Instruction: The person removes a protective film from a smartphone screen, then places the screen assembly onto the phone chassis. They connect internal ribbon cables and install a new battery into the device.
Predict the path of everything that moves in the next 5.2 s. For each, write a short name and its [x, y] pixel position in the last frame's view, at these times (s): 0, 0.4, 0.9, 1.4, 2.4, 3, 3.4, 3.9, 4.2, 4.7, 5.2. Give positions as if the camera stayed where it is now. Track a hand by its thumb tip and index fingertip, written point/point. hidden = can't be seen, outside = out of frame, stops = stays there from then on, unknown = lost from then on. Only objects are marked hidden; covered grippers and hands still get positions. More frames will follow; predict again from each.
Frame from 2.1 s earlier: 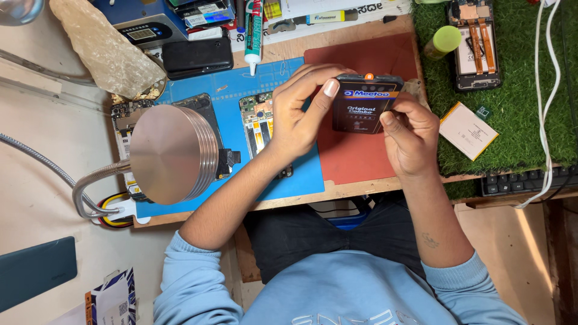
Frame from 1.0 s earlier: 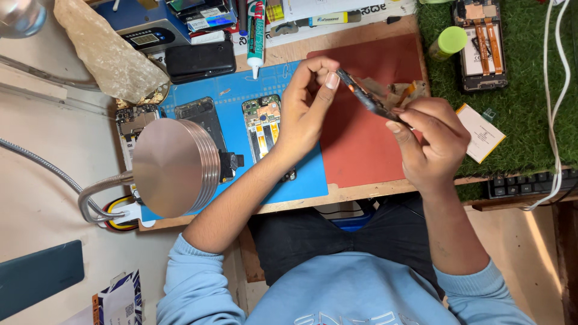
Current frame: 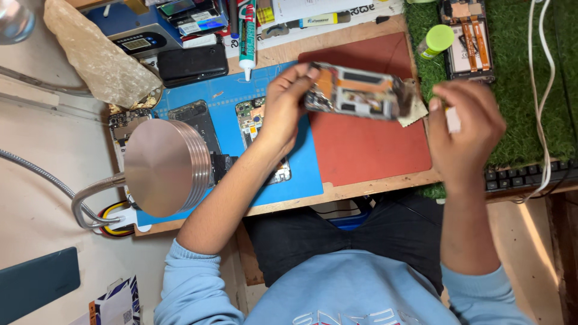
smartphone screen and frame assembly: [354, 93] [343, 68] [358, 92] [357, 102] [359, 106] stops
crumpled pale cleaning cloth: [412, 104] [429, 90] [503, 81] [514, 88] stops
thin yellow-orange ribbon cable: [359, 102] [350, 75] [365, 99] [362, 108] [364, 111] [347, 111] [344, 113] [353, 116] [347, 119] [346, 118] [355, 115]
left hand: [313, 72]/[322, 74] [294, 62]/[306, 61] [320, 78]/[330, 73] [331, 85]/[327, 94] [326, 110]/[318, 93] [329, 117]/[330, 112] [331, 120]/[330, 114] [334, 120]/[332, 111] [333, 119]/[333, 112] [330, 119]/[334, 114] [327, 123]/[333, 118]
right hand: [428, 99]/[431, 93] [441, 83]/[435, 78] [505, 90]/[511, 85] [383, 98]/[379, 86] [379, 101]/[379, 93] [353, 125]/[356, 121] [352, 113]/[349, 107] [351, 121]/[348, 112] [348, 119]/[345, 112] [353, 118]/[345, 115] [357, 118]/[353, 109]

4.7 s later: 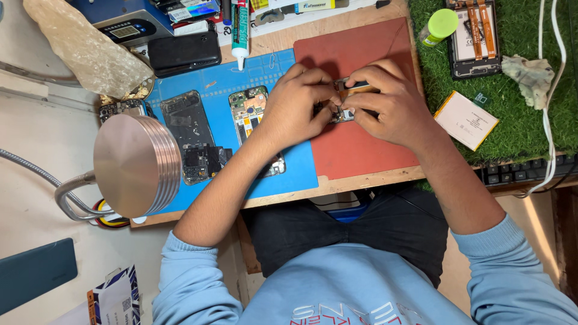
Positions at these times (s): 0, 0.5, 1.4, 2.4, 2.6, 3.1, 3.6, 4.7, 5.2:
thin yellow-orange ribbon cable: [348, 108] [357, 105] [401, 97] [346, 107] [343, 108] [344, 107] hidden hidden hidden
left hand: [331, 110]/[335, 105] [327, 114]/[333, 108] [339, 129]/[351, 113] [325, 108]/[340, 98] [324, 105]/[333, 101] [331, 110]/[339, 107] [330, 107]/[339, 105] [324, 110]/[339, 104] [325, 107]/[338, 106]
right hand: [354, 109]/[346, 105] [359, 109]/[354, 100] [407, 94]/[408, 93] [353, 110]/[354, 104] [354, 110]/[353, 106] [355, 109]/[349, 105] [356, 108]/[349, 107] stops

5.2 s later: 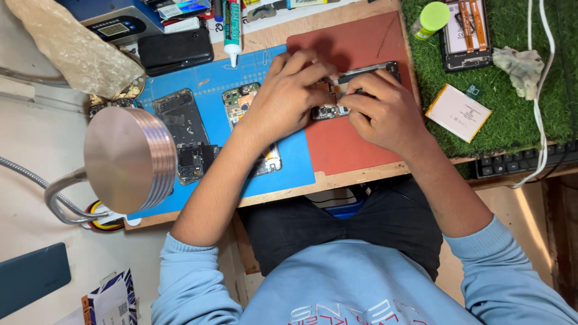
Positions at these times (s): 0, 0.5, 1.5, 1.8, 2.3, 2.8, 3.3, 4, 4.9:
left hand: [318, 104]/[332, 103] [315, 96]/[329, 101] [318, 95]/[325, 94] [311, 100]/[323, 88] [319, 128]/[332, 76] stops

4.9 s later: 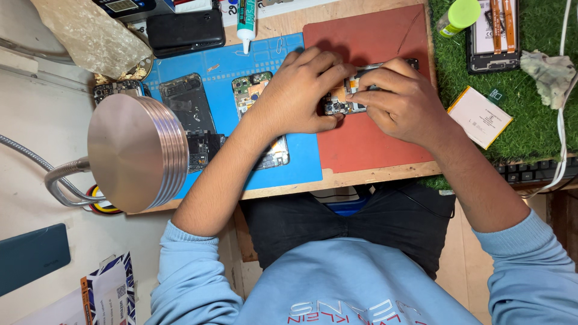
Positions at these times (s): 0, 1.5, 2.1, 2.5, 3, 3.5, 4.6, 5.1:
thin yellow-orange ribbon cable: [352, 91] hidden [380, 94] [377, 92] [362, 95] [359, 95] [365, 96] [368, 94]
left hand: [334, 122]/[352, 68] [335, 123]/[355, 67] [337, 122]/[349, 96] [342, 122]/[351, 96] [340, 121]/[349, 92] [338, 121]/[346, 97] [334, 123]/[345, 98] [337, 127]/[356, 90]
right hand: [366, 100]/[354, 98] [367, 108]/[352, 100] [415, 99]/[403, 92] [407, 108]/[394, 96] [375, 113]/[376, 97] [360, 124]/[367, 98] [364, 137]/[380, 95] [375, 135]/[391, 97]

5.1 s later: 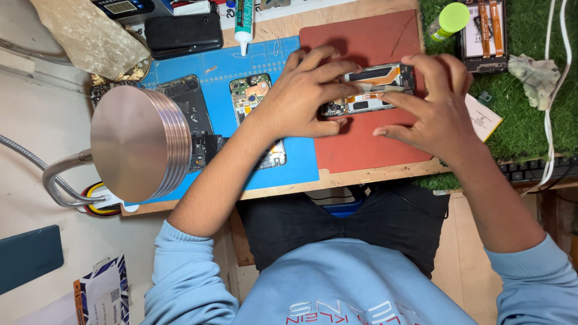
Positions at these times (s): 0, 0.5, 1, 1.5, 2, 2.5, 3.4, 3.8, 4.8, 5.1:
thin yellow-orange ribbon cable: [366, 96] [361, 99] [363, 99] [365, 98] [375, 99] [369, 97] [355, 101] stops
left hand: [336, 128]/[354, 92] [338, 122]/[345, 99] [337, 121]/[345, 101] [334, 121]/[344, 102] [337, 124]/[351, 102] [336, 125]/[352, 89] [333, 126]/[341, 103] stops
right hand: [373, 136]/[388, 98] [373, 148]/[375, 101] [362, 147]/[363, 100] [379, 143]/[383, 96] [399, 143]/[404, 96] [396, 142]/[394, 96] [383, 145]/[372, 101] [380, 144]/[370, 102] [371, 143]/[361, 101] [377, 142]/[368, 98]

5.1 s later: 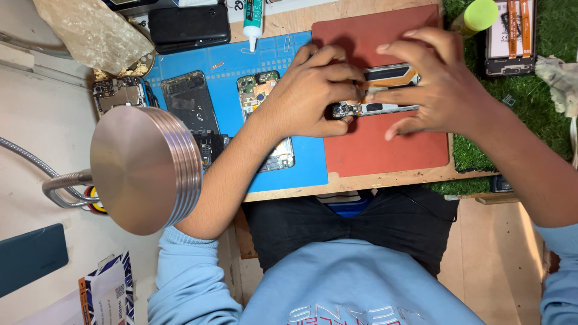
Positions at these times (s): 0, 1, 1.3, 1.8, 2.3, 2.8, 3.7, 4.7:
thin yellow-orange ribbon cable: [366, 99] [378, 95] [374, 96] [369, 97] stops
left hand: [342, 126]/[352, 102] [346, 128]/[369, 87] [346, 128]/[369, 85] [343, 125]/[366, 87] [340, 110]/[367, 89] [341, 108]/[355, 98] stops
right hand: [388, 142]/[380, 95] [408, 145]/[403, 92] [408, 142]/[402, 93] [404, 143]/[390, 95] [397, 142]/[386, 95] [388, 144]/[379, 96] [380, 150]/[365, 100] [380, 141]/[373, 97]

